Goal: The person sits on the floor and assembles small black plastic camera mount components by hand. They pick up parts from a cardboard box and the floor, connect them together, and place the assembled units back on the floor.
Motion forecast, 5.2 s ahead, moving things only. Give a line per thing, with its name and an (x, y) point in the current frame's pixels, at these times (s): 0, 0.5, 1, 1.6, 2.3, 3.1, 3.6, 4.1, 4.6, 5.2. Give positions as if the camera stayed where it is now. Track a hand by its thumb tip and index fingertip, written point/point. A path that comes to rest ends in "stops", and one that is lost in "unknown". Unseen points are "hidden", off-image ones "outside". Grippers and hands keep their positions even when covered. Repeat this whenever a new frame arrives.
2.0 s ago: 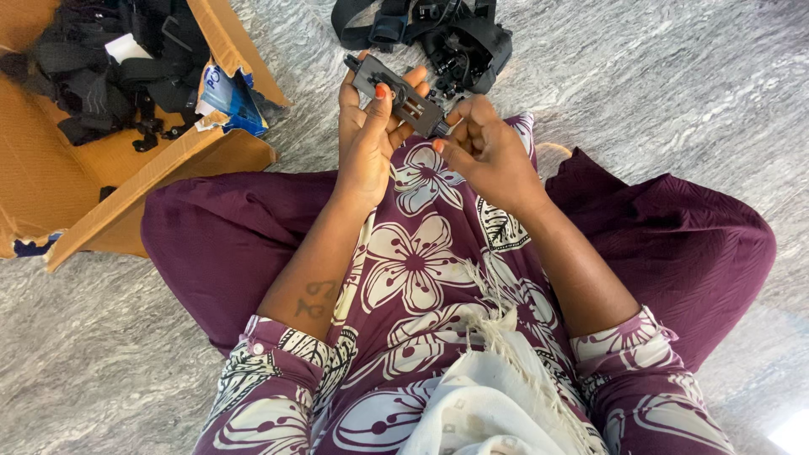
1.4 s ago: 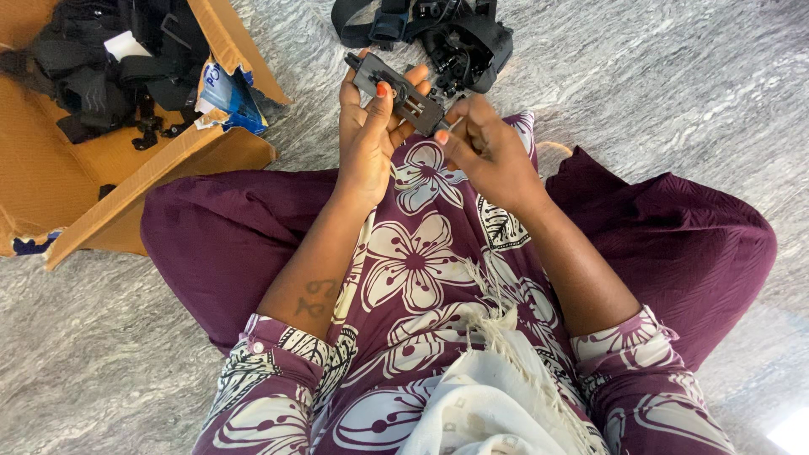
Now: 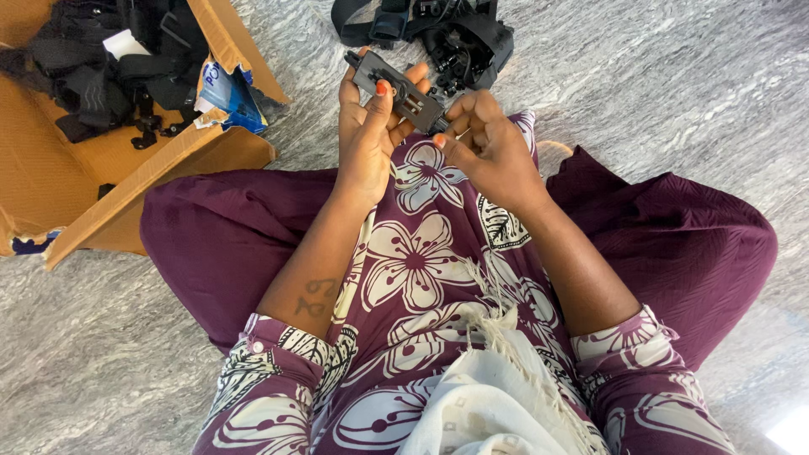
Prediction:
right hand: (437, 140)/(452, 118) (440, 142)/(454, 121) (439, 142)/(452, 121) (446, 122)/(443, 127) (440, 140)/(452, 113) (445, 124)/(445, 120) (440, 140)/(450, 120) (443, 136)/(450, 122) (444, 128)/(443, 131) (447, 131)/(446, 142)

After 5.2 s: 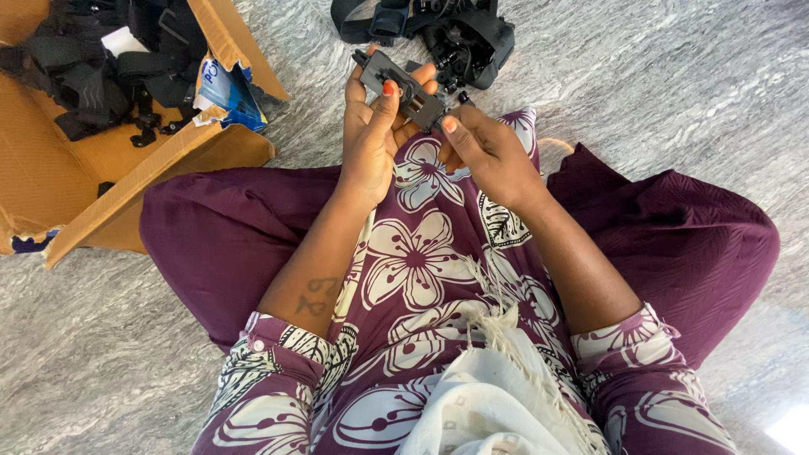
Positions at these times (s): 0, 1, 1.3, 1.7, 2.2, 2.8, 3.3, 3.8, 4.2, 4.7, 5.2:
right hand: (447, 129)/(446, 141) (441, 135)/(450, 120) (441, 131)/(440, 127) (439, 137)/(450, 119) (438, 138)/(451, 117) (438, 139)/(450, 123) (442, 130)/(446, 127) (440, 130)/(446, 134) (443, 129)/(448, 121) (444, 125)/(443, 128) (446, 122)/(441, 133)

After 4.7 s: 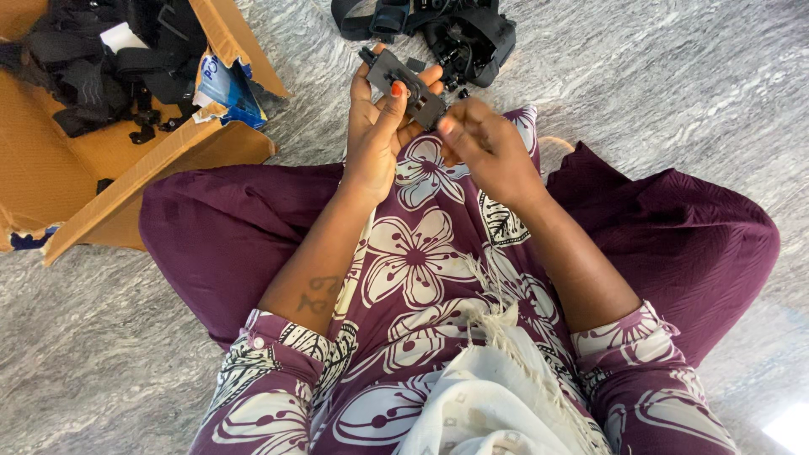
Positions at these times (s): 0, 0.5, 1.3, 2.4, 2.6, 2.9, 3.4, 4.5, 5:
right hand: (444, 123)/(443, 126) (446, 120)/(441, 131) (440, 137)/(450, 122) (450, 122)/(445, 136) (441, 135)/(452, 119) (451, 120)/(443, 135) (443, 132)/(440, 143) (441, 128)/(443, 123) (437, 134)/(440, 133)

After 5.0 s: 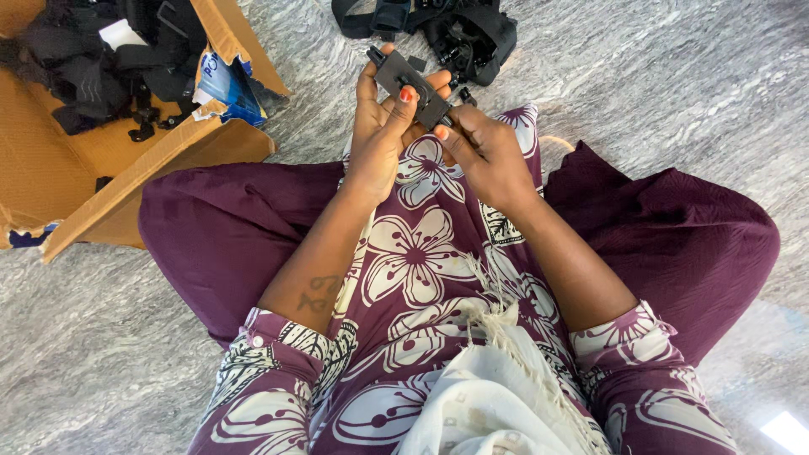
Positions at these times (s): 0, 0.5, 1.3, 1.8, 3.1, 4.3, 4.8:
black phone holder clamp: (412, 88) (280, 25) hidden hidden hidden hidden hidden
small black mount connector: hidden (433, 122) (433, 122) (434, 142) (415, 97) (422, 115) (433, 119)
black thumb screw: hidden hidden hidden hidden (471, 121) (454, 127) (464, 115)
left hand: (407, 90)/(389, 45) (249, 33)/(262, 8) (428, 113)/(410, 74) (425, 154)/(434, 127) (407, 101)/(409, 88) (430, 116)/(432, 101) (434, 127)/(421, 113)
right hand: (440, 134)/(443, 133) (441, 133)/(447, 124) (460, 143)/(442, 116) (453, 144)/(452, 127) (469, 129)/(473, 111) (445, 135)/(443, 112) (457, 123)/(457, 104)

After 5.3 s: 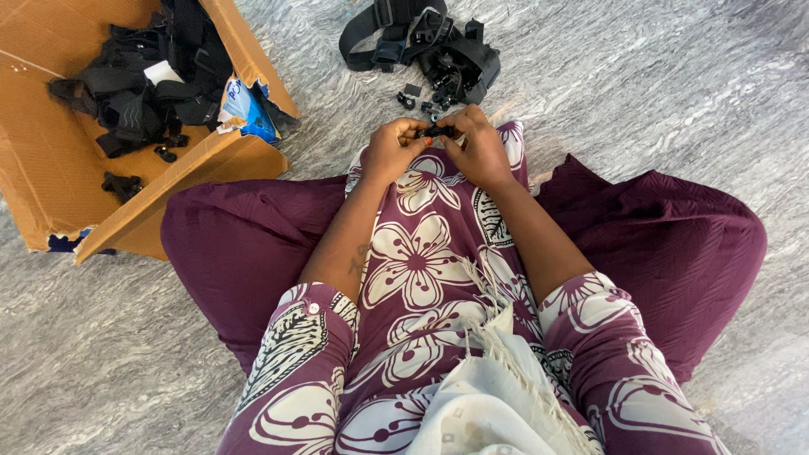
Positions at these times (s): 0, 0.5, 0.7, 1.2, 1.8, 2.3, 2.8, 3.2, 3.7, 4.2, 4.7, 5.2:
black thumb screw: (449, 130) (447, 134) (446, 135) (443, 135) (430, 138) (431, 138) (436, 131) hidden hidden hidden hidden hidden
black thumb screw: (406, 100) (406, 100) (406, 100) (406, 100) (406, 100) (406, 100) (406, 100) (406, 100) (406, 100) (408, 114) (411, 128) (423, 130)
left hand: (427, 141)/(426, 126) (427, 137)/(425, 119) (426, 138)/(429, 117) (426, 131)/(426, 125) (423, 126)/(426, 119) (423, 124)/(430, 121) (427, 137)/(427, 114) (196, 67)/(216, 37) (417, 136)/(414, 102) (407, 149)/(423, 103) (408, 136)/(413, 113) (419, 125)/(426, 118)

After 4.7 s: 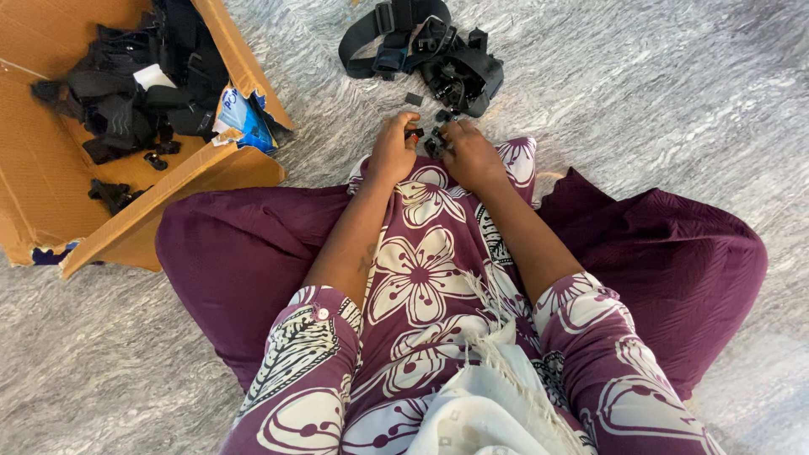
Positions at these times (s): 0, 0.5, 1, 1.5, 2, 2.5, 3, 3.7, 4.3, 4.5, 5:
black thumb screw: (413, 131) (425, 134) (426, 129) (405, 126) (417, 128) (428, 123) hidden hidden hidden hidden hidden
left hand: (411, 140)/(416, 116) (422, 129)/(429, 122) (432, 137)/(434, 114) (409, 129)/(414, 122) (427, 129)/(433, 107) (436, 127)/(439, 113) (435, 123)/(437, 113) (437, 131)/(440, 116) (433, 121)/(436, 116) stops
right hand: (446, 155)/(445, 131) (439, 143)/(440, 129) (444, 138)/(448, 124) (445, 135)/(452, 123) (444, 136)/(444, 133) (448, 129)/(443, 141) (444, 134)/(446, 120) (447, 131)/(452, 119) (450, 131)/(454, 116) (450, 131)/(448, 114) (450, 129)/(444, 110)

